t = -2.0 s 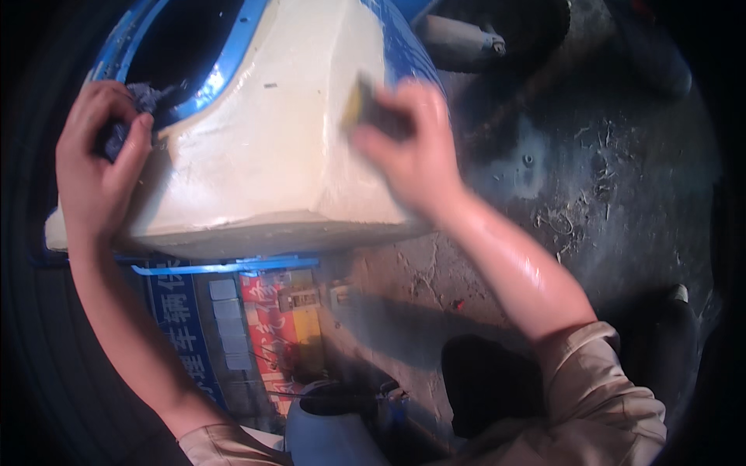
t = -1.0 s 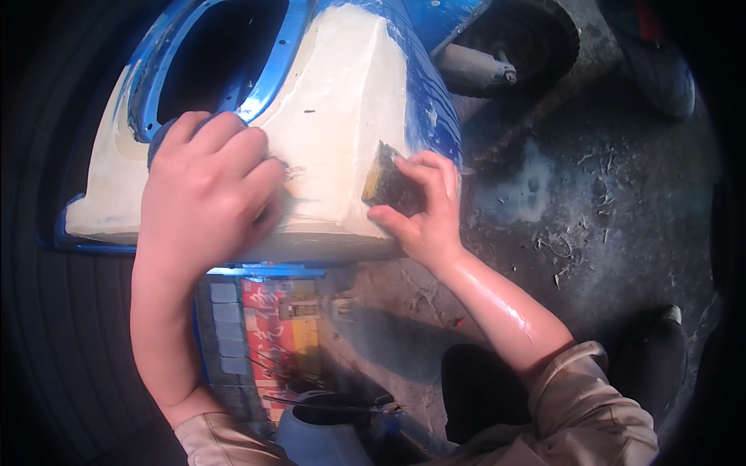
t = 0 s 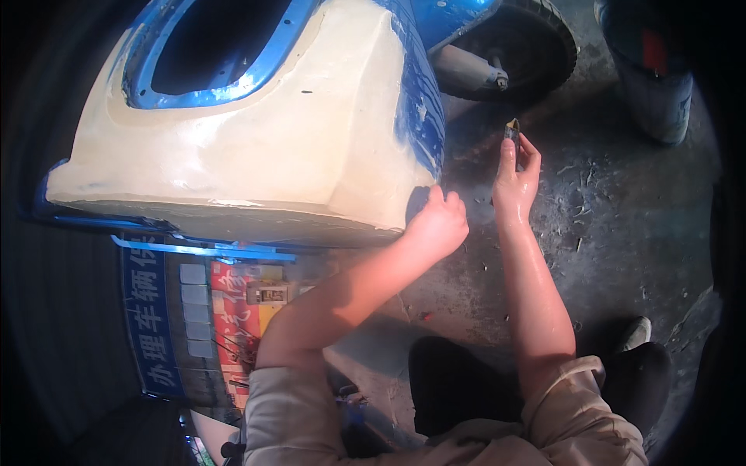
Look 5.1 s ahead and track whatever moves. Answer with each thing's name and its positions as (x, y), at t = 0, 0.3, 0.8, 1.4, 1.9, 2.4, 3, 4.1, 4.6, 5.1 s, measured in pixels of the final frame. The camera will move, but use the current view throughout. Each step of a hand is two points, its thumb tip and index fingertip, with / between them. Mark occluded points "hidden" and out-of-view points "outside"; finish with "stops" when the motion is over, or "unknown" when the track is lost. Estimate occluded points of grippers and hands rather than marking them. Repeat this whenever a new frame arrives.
yellow sanding block wrapped in dark sandpaper: (513, 137) (532, 162) (515, 170) (499, 196) (539, 215) (542, 199) (416, 155) (433, 133) (459, 142) (397, 132)
dark blue rag: (417, 204) hidden hidden hidden hidden hidden (223, 97) (242, 129) (254, 123) (229, 102)
left hand: (448, 228)/(444, 221) (450, 250)/(447, 244) (509, 226)/(499, 225) (508, 102)/(497, 106) (557, 158)/(548, 162) (553, 121)/(539, 122) (235, 77)/(218, 69) (239, 112)/(216, 117) (241, 108)/(232, 109) (244, 94)/(215, 92)
right hand: (503, 141)/(517, 138) (532, 152)/(535, 153) (545, 156)/(510, 155) (528, 165)/(501, 175) (559, 161)/(531, 166) (558, 167)/(533, 177) (406, 169)/(426, 139) (419, 150)/(444, 112) (445, 157)/(465, 126) (380, 155)/(403, 110)

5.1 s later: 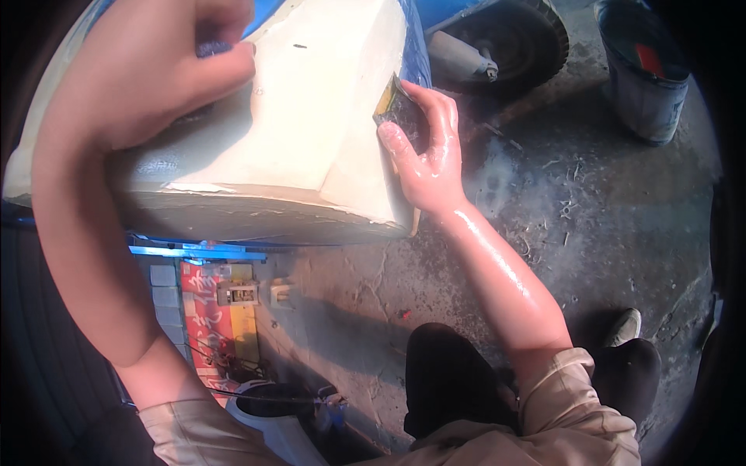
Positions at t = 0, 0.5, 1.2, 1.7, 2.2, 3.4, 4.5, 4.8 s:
yellow sanding block wrapped in dark sandpaper: (399, 113) (400, 105) (393, 131) (400, 117) (383, 193) (364, 203) (367, 146) (385, 138)
dark blue rag: (207, 61) (193, 66) (183, 64) (191, 69) (181, 65) (215, 60) (156, 73) (174, 52)
left hand: (227, 51)/(192, 47) (209, 54)/(182, 43) (193, 55)/(180, 45) (207, 59)/(181, 53) (201, 56)/(176, 48) (238, 52)/(202, 45) (202, 61)/(168, 58) (219, 49)/(187, 47)
right hand: (379, 138)/(405, 90) (377, 140)/(407, 92) (369, 174)/(399, 113) (374, 169)/(400, 112) (360, 212)/(386, 150) (339, 229)/(360, 156) (338, 176)/(374, 119) (350, 182)/(379, 120)

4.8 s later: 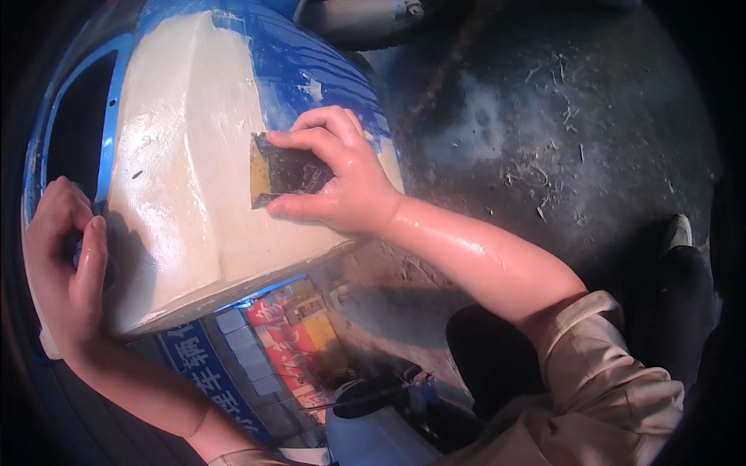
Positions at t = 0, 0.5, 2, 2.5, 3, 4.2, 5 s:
yellow sanding block wrapped in dark sandpaper: (287, 170) (310, 245) (318, 178) (330, 248) (340, 197) (341, 210) (341, 209)
dark blue rag: (77, 250) (85, 249) (84, 249) (90, 223) (82, 242) (86, 227) (89, 230)
left hand: (99, 222)/(82, 238) (103, 223)/(85, 236) (108, 227)/(91, 236) (108, 217)/(95, 213) (111, 209)/(101, 192) (97, 157)/(85, 177) (105, 158)/(90, 181)
right hand: (277, 231)/(270, 158) (296, 267)/(294, 198) (306, 235)/(311, 170) (318, 280)/(313, 219) (324, 231)/(325, 168) (326, 242)/(329, 183) (326, 218)/(340, 175)

